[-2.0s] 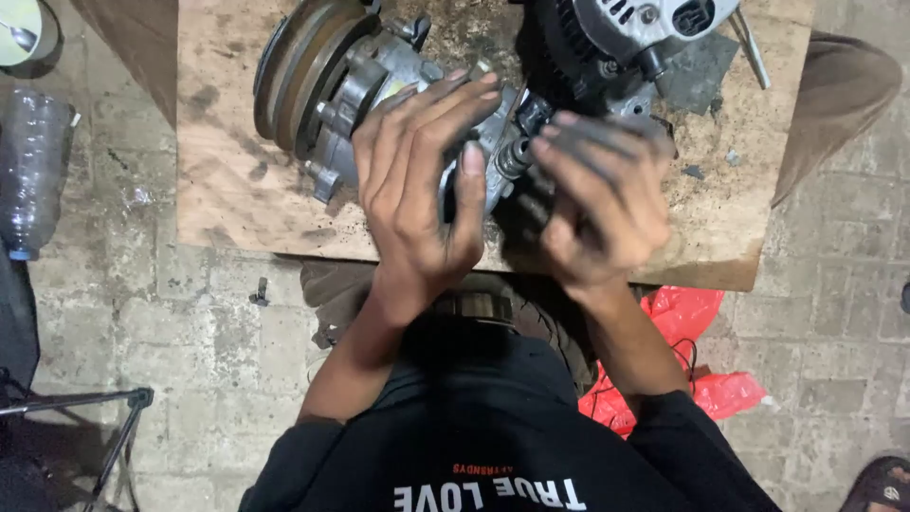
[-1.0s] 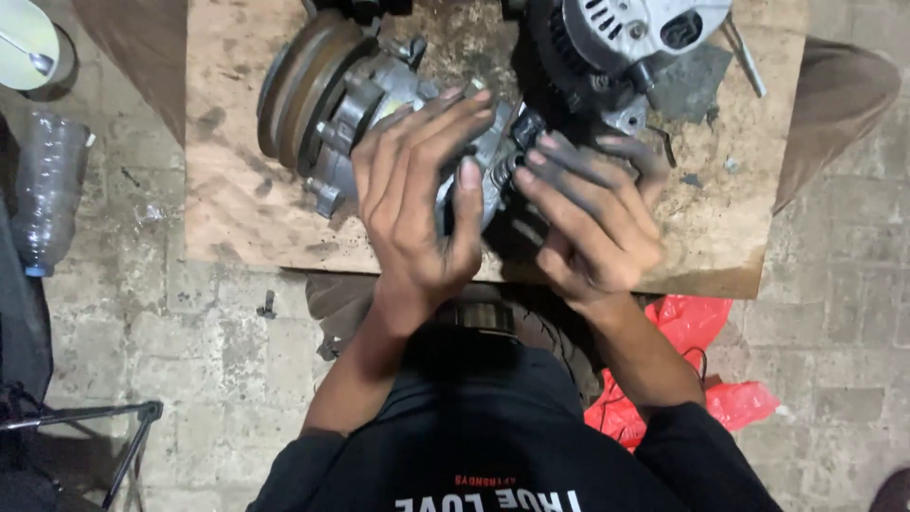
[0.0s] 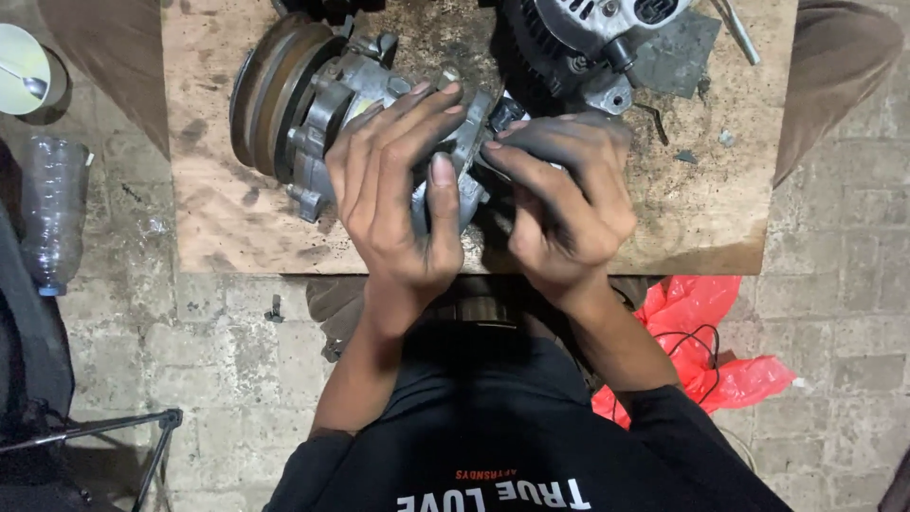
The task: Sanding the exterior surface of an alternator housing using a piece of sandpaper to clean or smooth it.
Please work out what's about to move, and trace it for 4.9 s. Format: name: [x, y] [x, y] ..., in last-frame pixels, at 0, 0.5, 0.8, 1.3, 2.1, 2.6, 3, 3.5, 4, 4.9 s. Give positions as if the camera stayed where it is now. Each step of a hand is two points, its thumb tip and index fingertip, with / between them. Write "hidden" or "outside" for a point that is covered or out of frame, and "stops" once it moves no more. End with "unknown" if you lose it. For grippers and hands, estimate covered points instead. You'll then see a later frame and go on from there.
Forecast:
folded dark grey sandpaper piece: [500, 162] [504, 153] [508, 153] [514, 162] [512, 162] [513, 172] [491, 154] [504, 170] [522, 187] [551, 146]
right hand: [506, 170]/[494, 149] [492, 177]/[487, 143] [496, 176]/[494, 131] [501, 186]/[500, 147] [510, 183]/[501, 148] [514, 195]/[506, 159] [488, 187]/[465, 151] [499, 191]/[485, 162] [529, 214]/[524, 214] [540, 169]/[552, 155]

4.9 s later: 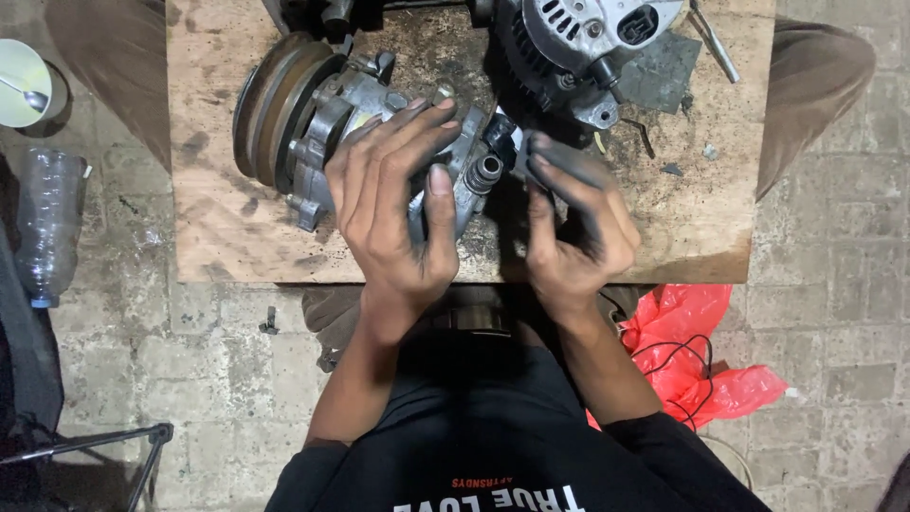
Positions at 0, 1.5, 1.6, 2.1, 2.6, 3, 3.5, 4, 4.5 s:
right hand: [524, 181]/[535, 168] [509, 188]/[504, 179] [502, 200]/[497, 183] [505, 199]/[496, 191] [502, 198]/[495, 194] [508, 210]/[498, 185] [501, 198]/[494, 197] [497, 230]/[496, 195] [509, 209]/[500, 189]

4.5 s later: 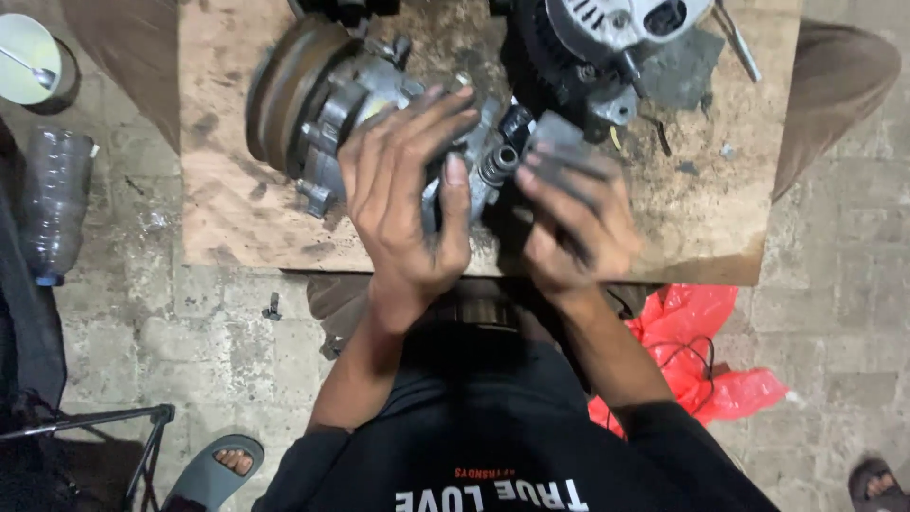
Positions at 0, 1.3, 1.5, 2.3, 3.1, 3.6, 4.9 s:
folded dark grey sandpaper piece: [555, 139] [549, 133] [551, 133] [568, 128] [584, 129] [609, 165] [573, 159]
left hand: [460, 160]/[473, 117] [471, 156]/[477, 117] [493, 184]/[499, 139] [472, 199]/[506, 143] [515, 136]/[491, 138] [418, 72]/[405, 96] [388, 202]/[373, 154]
right hand: [526, 197]/[520, 176] [513, 211]/[514, 171] [519, 190]/[511, 173] [520, 202]/[518, 166] [565, 150]/[569, 134] [569, 137]/[611, 120] [555, 138]/[577, 136]

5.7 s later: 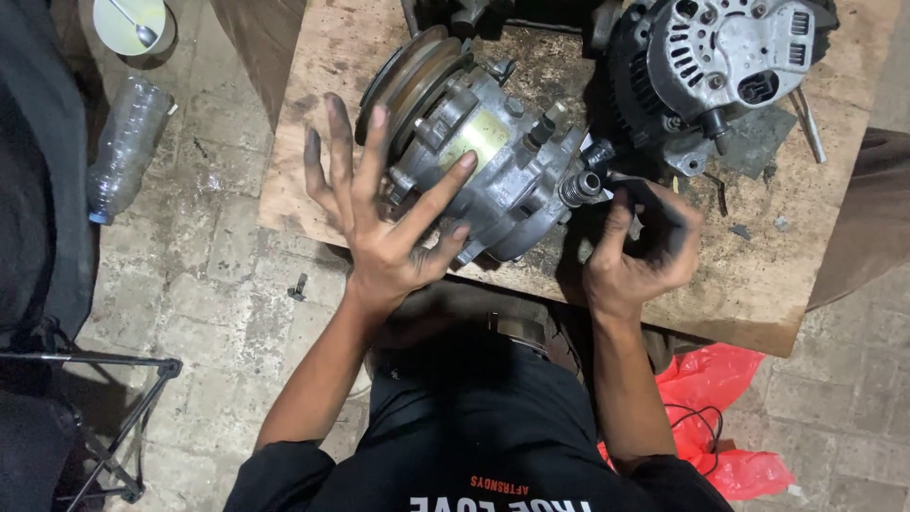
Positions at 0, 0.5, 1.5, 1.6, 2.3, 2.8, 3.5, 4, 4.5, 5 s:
folded dark grey sandpaper piece: [640, 202] [635, 198] [627, 196] stops
left hand: [479, 214]/[469, 159] [516, 174]/[505, 116] [496, 172]/[491, 148] [475, 168]/[455, 161] [480, 123]/[393, 22] [495, 127]/[408, 24] [486, 116]/outside [480, 216]/[478, 158] [506, 191]/[515, 112] [496, 169]/[513, 103]
right hand: [623, 196]/[646, 190] [617, 195]/[638, 190] [611, 196]/[628, 192] [609, 195]/[630, 189] [607, 198]/[624, 193] [609, 198]/[627, 194] [608, 197]/[629, 189] [599, 194]/[620, 188] [606, 196]/[624, 191] [606, 197]/[626, 190]

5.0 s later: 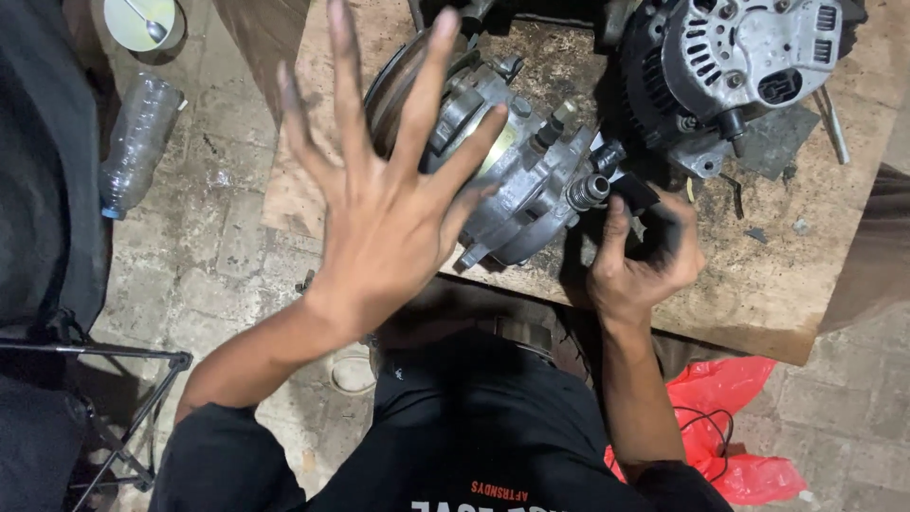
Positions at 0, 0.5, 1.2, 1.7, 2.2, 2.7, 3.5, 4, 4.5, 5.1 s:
folded dark grey sandpaper piece: [634, 193] [633, 190] [631, 189] [632, 190] [630, 190] [697, 193] [636, 204] [631, 197] [631, 196] [665, 211]
left hand: [498, 167]/[515, 97] [481, 139]/[495, 117] [464, 138]/[481, 121] [472, 139]/[482, 122] [475, 136]/[477, 114] [471, 143]/[482, 119] [470, 154]/[478, 131] [459, 148]/[491, 104] [462, 147]/[482, 102] [451, 144]/[469, 75]
right hand: [618, 197]/[639, 189] [618, 192]/[637, 187] [615, 190]/[635, 185] [614, 191]/[637, 186] [614, 193]/[635, 187] [674, 194]/[697, 205] [619, 206]/[633, 190] [613, 201]/[640, 195] [612, 211]/[647, 183] [642, 201]/[668, 189]

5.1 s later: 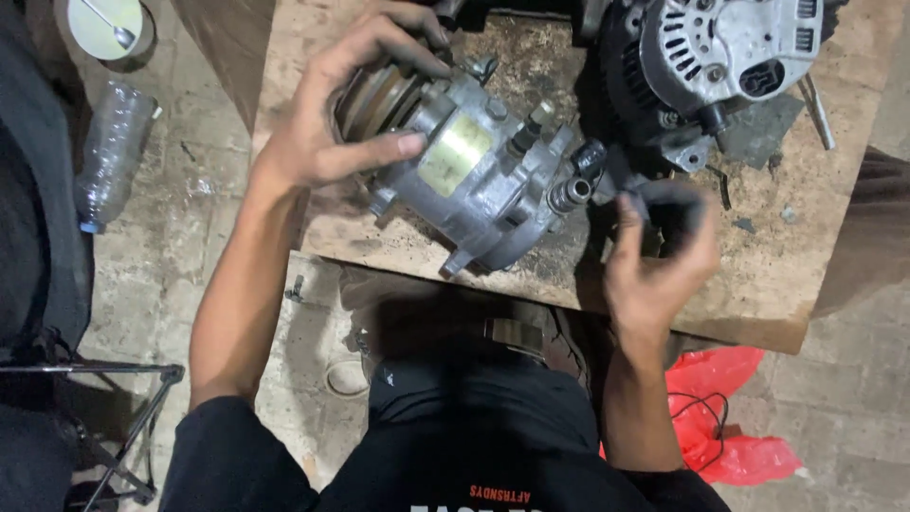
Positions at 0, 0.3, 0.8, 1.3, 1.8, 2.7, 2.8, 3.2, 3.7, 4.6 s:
silver compressor housing with rusty pulley: [458, 151] [453, 155] [444, 131] [471, 153] [476, 165] stops
folded dark grey sandpaper piece: [647, 208] [706, 227] [583, 195] [570, 191] [558, 193] [557, 200] [555, 200] [555, 202] stops
left hand: [421, 151]/[435, 77] [424, 154]/[421, 91] [459, 191]/[376, 154] [519, 249]/[441, 217] [514, 252]/[445, 231] [521, 257]/[451, 231] [523, 264]/[449, 233] [520, 261]/[455, 229] [520, 265]/[456, 230] [519, 265]/[448, 235]
right hand: [623, 197]/[649, 185] [698, 239]/[708, 224] [577, 185]/[604, 162] [565, 196]/[581, 171] [539, 190]/[570, 170] [540, 199]/[571, 202] [536, 196]/[569, 199] [540, 199]/[571, 208] [537, 201]/[567, 206] [532, 201]/[559, 204]

